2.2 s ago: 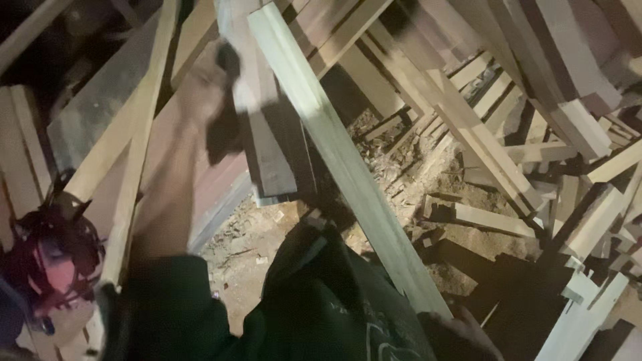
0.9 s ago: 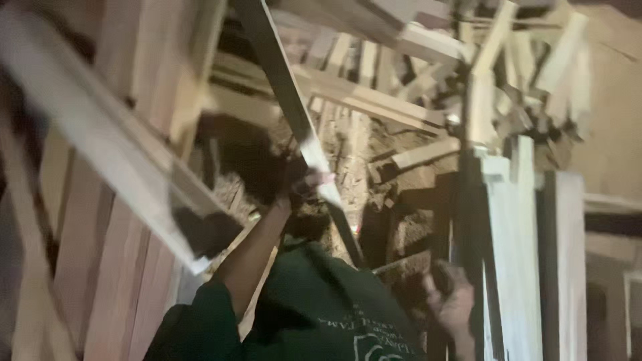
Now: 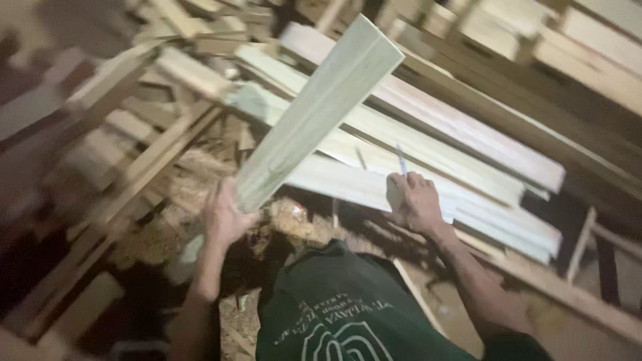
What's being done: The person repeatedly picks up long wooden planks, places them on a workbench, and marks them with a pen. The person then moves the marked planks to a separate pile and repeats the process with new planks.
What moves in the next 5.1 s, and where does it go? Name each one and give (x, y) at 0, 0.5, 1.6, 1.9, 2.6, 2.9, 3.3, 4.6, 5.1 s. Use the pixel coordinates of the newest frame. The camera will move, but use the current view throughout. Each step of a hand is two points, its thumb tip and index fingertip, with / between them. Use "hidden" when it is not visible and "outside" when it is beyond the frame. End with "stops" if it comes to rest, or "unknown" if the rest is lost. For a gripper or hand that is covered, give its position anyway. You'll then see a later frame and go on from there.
long pale green plank with a splintered end: (281, 152) (331, 141) (345, 141) (340, 143) stops
short white template board with black marks: (363, 188) (423, 245) (492, 206) (485, 201) (468, 196) (467, 194) (457, 195) (439, 185) (447, 193)
dark pen: (402, 162) (432, 229) (506, 240) (528, 244) (526, 246) (527, 248) (530, 245) (559, 224) (402, 117)
left hand: (255, 215)/(233, 185) (326, 168)/(336, 122) (392, 199)/(420, 161) (389, 194)/(417, 162) (384, 198)/(413, 163) (388, 196)/(419, 163) (391, 197)/(425, 164) (394, 196)/(423, 168) (412, 179)/(428, 165)
right hand: (387, 220)/(393, 180) (413, 279)/(426, 237) (485, 214)/(503, 201) (512, 240)/(505, 242) (503, 241)/(497, 248) (508, 244)/(497, 252) (516, 241)/(502, 248) (528, 227)/(543, 228) (399, 110)/(391, 124)

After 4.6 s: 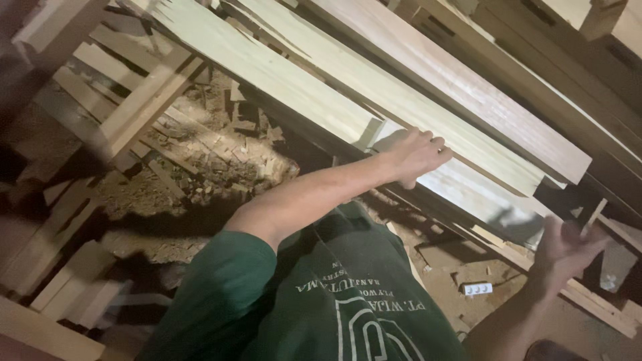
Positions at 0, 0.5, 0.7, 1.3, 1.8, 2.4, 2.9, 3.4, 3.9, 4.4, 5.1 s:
short white template board with black marks: (463, 183) (470, 187) (468, 185) (466, 187) (417, 143) (308, 73) (307, 75) (311, 74) (312, 76) (312, 76) (317, 83)
dark pen: (588, 223) (426, 93) (375, 102) (380, 100) (514, 103) (428, 113) (423, 112) (429, 117) (427, 119) (432, 114) (436, 118)
left hand: (406, 179)/(442, 150) (427, 160)/(447, 146) (427, 157)/(448, 142) (417, 180)/(451, 144) (356, 138)/(388, 100) (285, 98)/(305, 55) (283, 92)/(312, 54) (280, 94)/(310, 54) (285, 94)/(316, 54) (287, 92)/(315, 55) (290, 99)/(324, 62)
right hand: (551, 223)/(567, 224) (423, 86)/(411, 101) (366, 104)/(369, 110) (376, 99)/(384, 99) (516, 103)/(508, 101) (379, 157)/(415, 114) (379, 156)/(414, 111) (386, 158)/(416, 116) (385, 156)/(418, 117) (386, 161)/(417, 118) (395, 159)/(423, 122)

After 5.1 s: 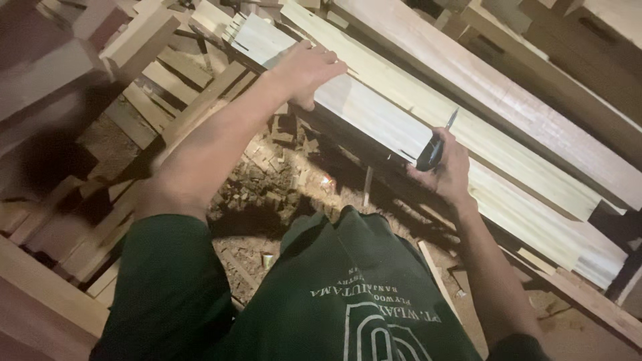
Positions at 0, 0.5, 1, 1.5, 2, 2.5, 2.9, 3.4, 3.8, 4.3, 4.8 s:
short white template board with black marks: (333, 90) (335, 89) (330, 89) (351, 100) (361, 103) (360, 103) (356, 111) (362, 113) (368, 107) (368, 105) (375, 136)
dark pen: (448, 125) (452, 125) (456, 137) (509, 159) (468, 175) (466, 209) (493, 136) (299, 39) (290, 56) (299, 54) (428, 61)
left hand: (307, 105)/(341, 71) (311, 104)/(342, 71) (313, 105)/(345, 68) (331, 121)/(357, 87) (340, 120)/(371, 85) (337, 123)/(370, 85) (337, 128)/(371, 97) (368, 128)/(388, 108) (374, 132)/(389, 103) (372, 129)/(387, 101) (366, 149)/(390, 121)
right hand: (407, 166)/(435, 129) (403, 168)/(436, 129) (412, 181)/(442, 150) (449, 196)/(489, 162) (469, 175)/(467, 164) (467, 202)/(451, 196) (500, 130)/(482, 127) (300, 19)/(301, 34) (284, 34)/(294, 41) (291, 31)/(303, 37) (414, 77)/(426, 73)

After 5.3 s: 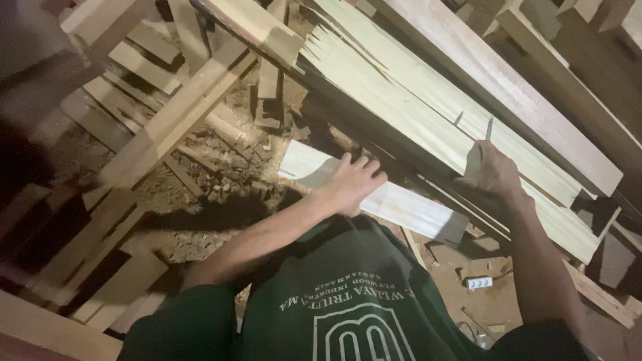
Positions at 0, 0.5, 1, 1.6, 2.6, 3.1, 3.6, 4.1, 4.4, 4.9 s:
long pale green plank with a splintered end: (446, 143) (457, 124) (461, 163) (465, 148) (463, 149) (461, 148) (470, 151) (470, 151) (469, 156) (482, 142)
short white template board with black marks: (371, 194) (334, 199) (330, 204) (320, 197) (317, 199) (317, 197) (320, 197) (325, 200) (331, 203) (333, 206)
dark pen: (488, 135) (506, 121) (511, 154) (509, 132) (495, 130) (494, 126) (553, 143) (563, 185) (539, 167) (533, 144)
left hand: (352, 206)/(381, 177) (317, 213)/(336, 180) (316, 212)/(333, 184) (309, 212)/(324, 177) (302, 203)/(318, 182) (303, 202)/(317, 181) (303, 196)/(321, 179) (306, 205)/(325, 181) (311, 206)/(329, 185) (316, 205)/(329, 189)
right hand: (454, 182)/(479, 144) (466, 155)/(494, 133) (467, 182)/(485, 169) (476, 155)/(497, 149) (469, 148)/(484, 145) (471, 143)/(483, 142) (523, 150)/(536, 140) (536, 184)/(557, 177) (474, 203)/(518, 172) (481, 186)/(516, 154)

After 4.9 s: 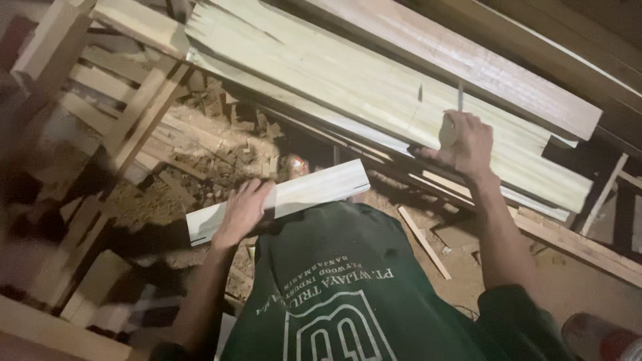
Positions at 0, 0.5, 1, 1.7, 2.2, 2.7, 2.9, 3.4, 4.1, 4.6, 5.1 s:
long pale green plank with a splintered end: (396, 108) (399, 70) (418, 105) stops
short white template board with black marks: (278, 201) (273, 206) (277, 220) (280, 198) (276, 178) (283, 182) (280, 188) (276, 180) (284, 218) (377, 278) (448, 277)
dark pen: (460, 100) (457, 57) (298, 159) hidden hidden hidden hidden hidden (288, 183) (434, 232) (500, 264)
long pale pinkish plank: hidden hidden outside outside outside outside outside outside (47, 356) (313, 188) (391, 155)
left hand: (259, 203)/(271, 184) (257, 205)/(265, 190) (290, 213)/(292, 194) (132, 281)/(100, 309) (114, 301)/(87, 332) (178, 323)/(149, 341) (145, 308)/(120, 351) (107, 327)/outside (143, 351)/(79, 347) (281, 206)/(295, 173) (365, 164)/(399, 135)
right hand: (419, 154)/(447, 115) (419, 111)/(445, 73) (312, 200)/(312, 186) (279, 191)/(293, 189) (279, 173)/(294, 173) (284, 173)/(294, 173) (278, 181)/(292, 176) (282, 174)/(292, 174) (306, 208)/(308, 200) (427, 284)/(426, 262) (480, 297)/(477, 281)

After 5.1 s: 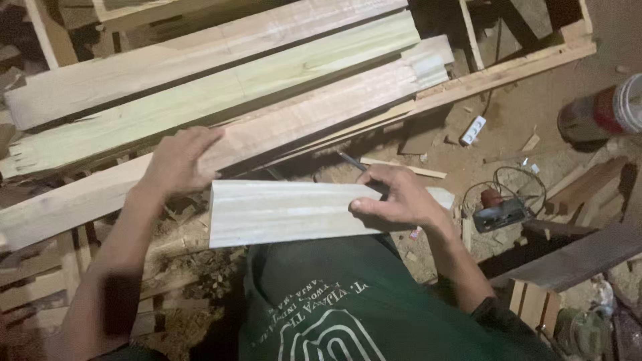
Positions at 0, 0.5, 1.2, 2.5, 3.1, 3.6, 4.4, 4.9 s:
short white template board with black marks: (326, 211) (331, 137) (325, 116) (344, 104) (342, 110) (343, 107) (328, 115) (329, 118)
dark pen: (357, 165) (328, 96) (434, 81) hidden hidden hidden (230, 87) (199, 128)
long pale pinkish plank: (206, 160) (212, 157) (208, 161) (217, 150) stops
left hand: (218, 177)/(223, 132) (292, 196)/(278, 127) (287, 156)/(277, 106) (285, 153)/(279, 103) (289, 154)/(279, 104) (290, 155)/(282, 106) (284, 142)/(286, 99) (290, 127)/(276, 96)
right hand: (355, 206)/(360, 191) (324, 136)/(339, 119) (416, 88)/(424, 82) (429, 90)/(426, 86) (425, 92)/(425, 82) (427, 88)/(433, 72) (219, 76)/(227, 89) (194, 136)/(203, 126)

